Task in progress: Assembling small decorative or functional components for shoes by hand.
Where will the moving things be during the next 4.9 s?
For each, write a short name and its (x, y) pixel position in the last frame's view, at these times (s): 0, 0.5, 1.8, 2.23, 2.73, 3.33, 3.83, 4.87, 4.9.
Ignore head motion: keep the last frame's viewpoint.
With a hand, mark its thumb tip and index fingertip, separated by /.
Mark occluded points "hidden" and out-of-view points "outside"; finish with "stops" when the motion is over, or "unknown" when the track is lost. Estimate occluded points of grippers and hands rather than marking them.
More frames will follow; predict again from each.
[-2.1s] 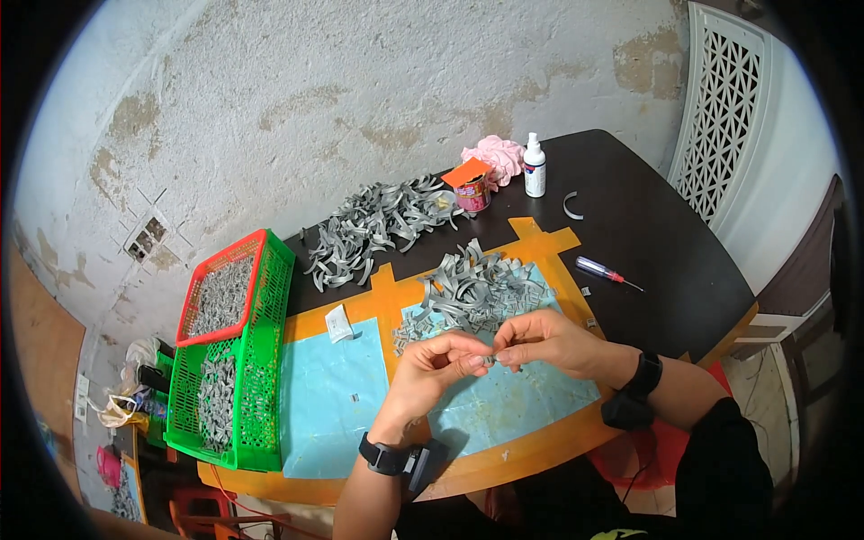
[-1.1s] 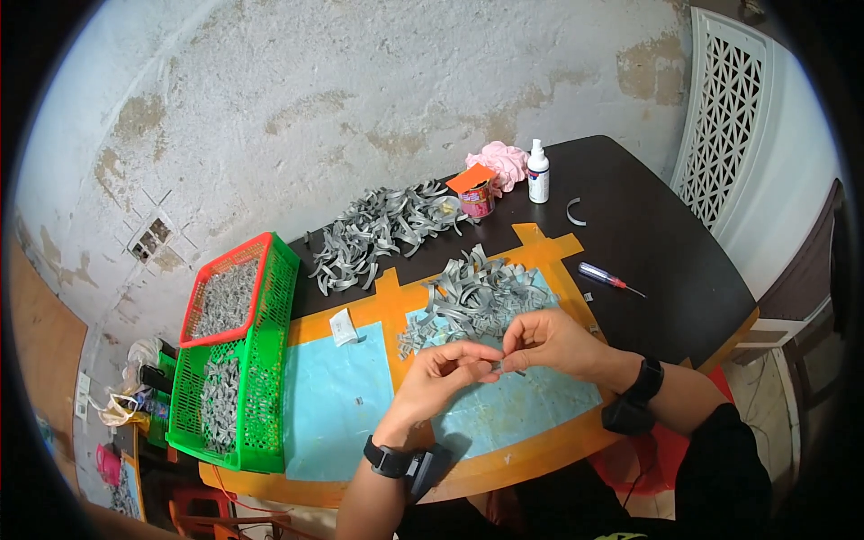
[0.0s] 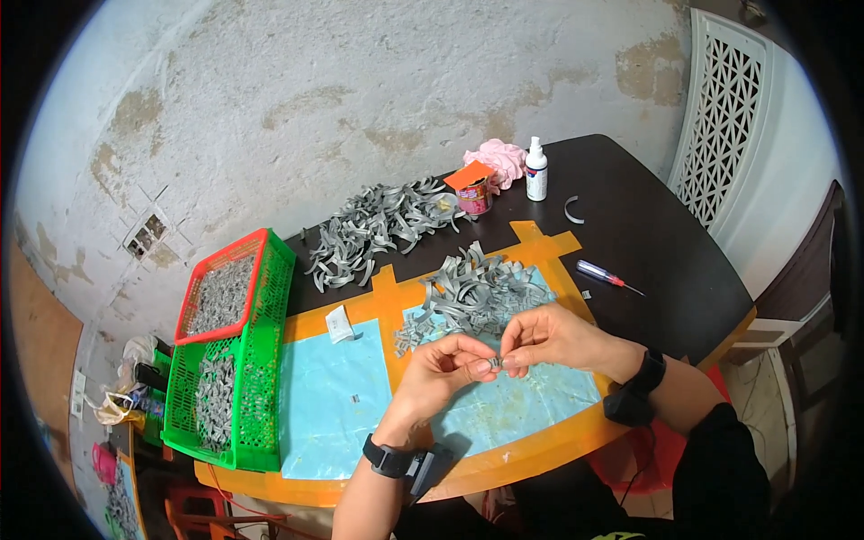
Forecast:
left hand: (490, 364)/(493, 356) (493, 366)/(496, 359) (478, 354)/(469, 350) (491, 361)/(495, 342) (496, 356)/(497, 340) (496, 364)/(495, 350) stops
right hand: (512, 361)/(507, 359) (512, 363)/(508, 361) (513, 359)/(509, 354) (512, 351)/(508, 339) (508, 354)/(502, 334) (514, 362)/(510, 359) stops

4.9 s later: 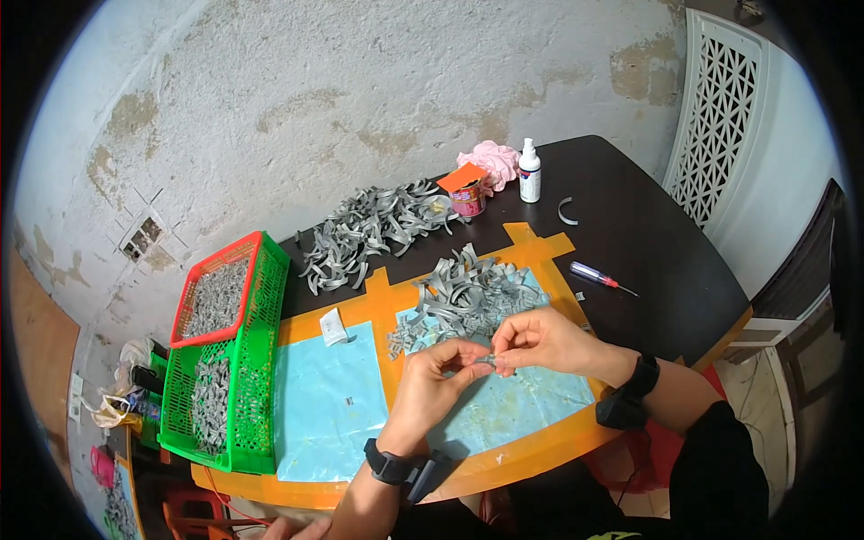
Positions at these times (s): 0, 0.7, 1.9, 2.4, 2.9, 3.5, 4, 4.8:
right hand: (503, 363)/(503, 357) (505, 363)/(505, 347) stops

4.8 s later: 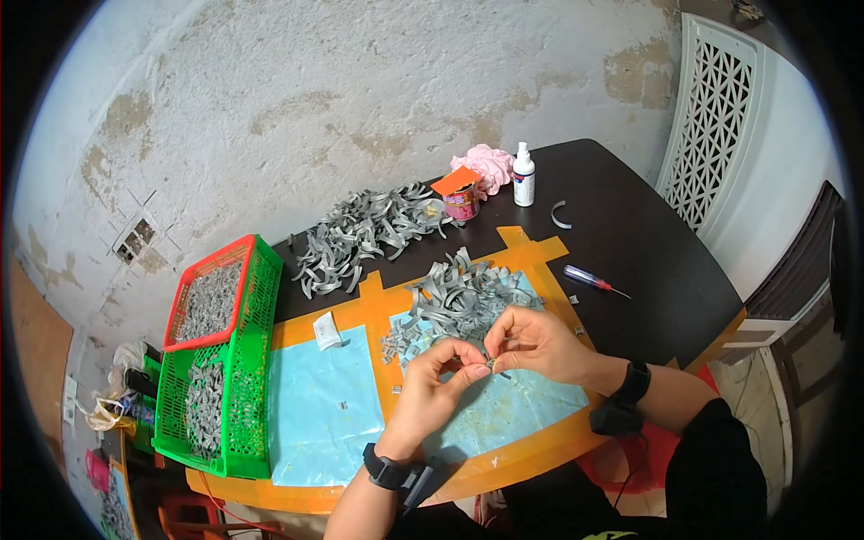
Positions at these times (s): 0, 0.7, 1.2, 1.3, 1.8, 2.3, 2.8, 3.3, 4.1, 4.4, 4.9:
short gray strap: hidden hidden hidden hidden hidden hidden (494, 321) (490, 348) (483, 347) (487, 349) (486, 336)
left hand: (489, 370)/(482, 363) (486, 365)/(478, 353) (486, 365)/(484, 356) (489, 366)/(488, 357) (467, 360)/(466, 357) (166, 380)/(170, 376) (416, 321)/(426, 308) (472, 353)/(471, 349) (466, 374)/(470, 356) (475, 355)/(481, 343) (471, 345)/(476, 338)
right hand: (498, 366)/(500, 347) (500, 357)/(493, 352) (501, 364)/(497, 354) (502, 365)/(499, 356) (502, 356)/(496, 353) (502, 336)/(497, 323) (500, 324)/(498, 319) (492, 359)/(484, 343) (496, 344)/(485, 337) (501, 339)/(487, 334) (504, 333)/(490, 331)

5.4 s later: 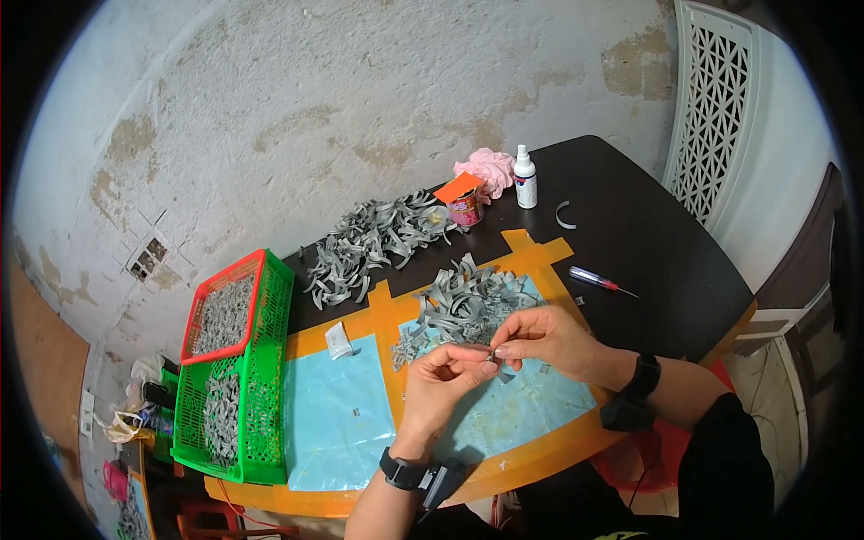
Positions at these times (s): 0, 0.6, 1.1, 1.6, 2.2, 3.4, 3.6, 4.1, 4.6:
short gray strap: (494, 355) (494, 355) (493, 355) (494, 355) (498, 362) (503, 373) (503, 373) (498, 367) (495, 363)
small metal buckle: (491, 358) (490, 356) (491, 356) (493, 355) (497, 364) (503, 374) (502, 374) (496, 369) (494, 365)
right hand: (505, 352)/(498, 348) (506, 343)/(498, 341) (505, 346)/(496, 344) (504, 354)/(498, 344) (513, 357)/(499, 358) (515, 365)/(511, 366) (513, 366)/(510, 366) (507, 362)/(503, 361) (506, 357)/(506, 357)

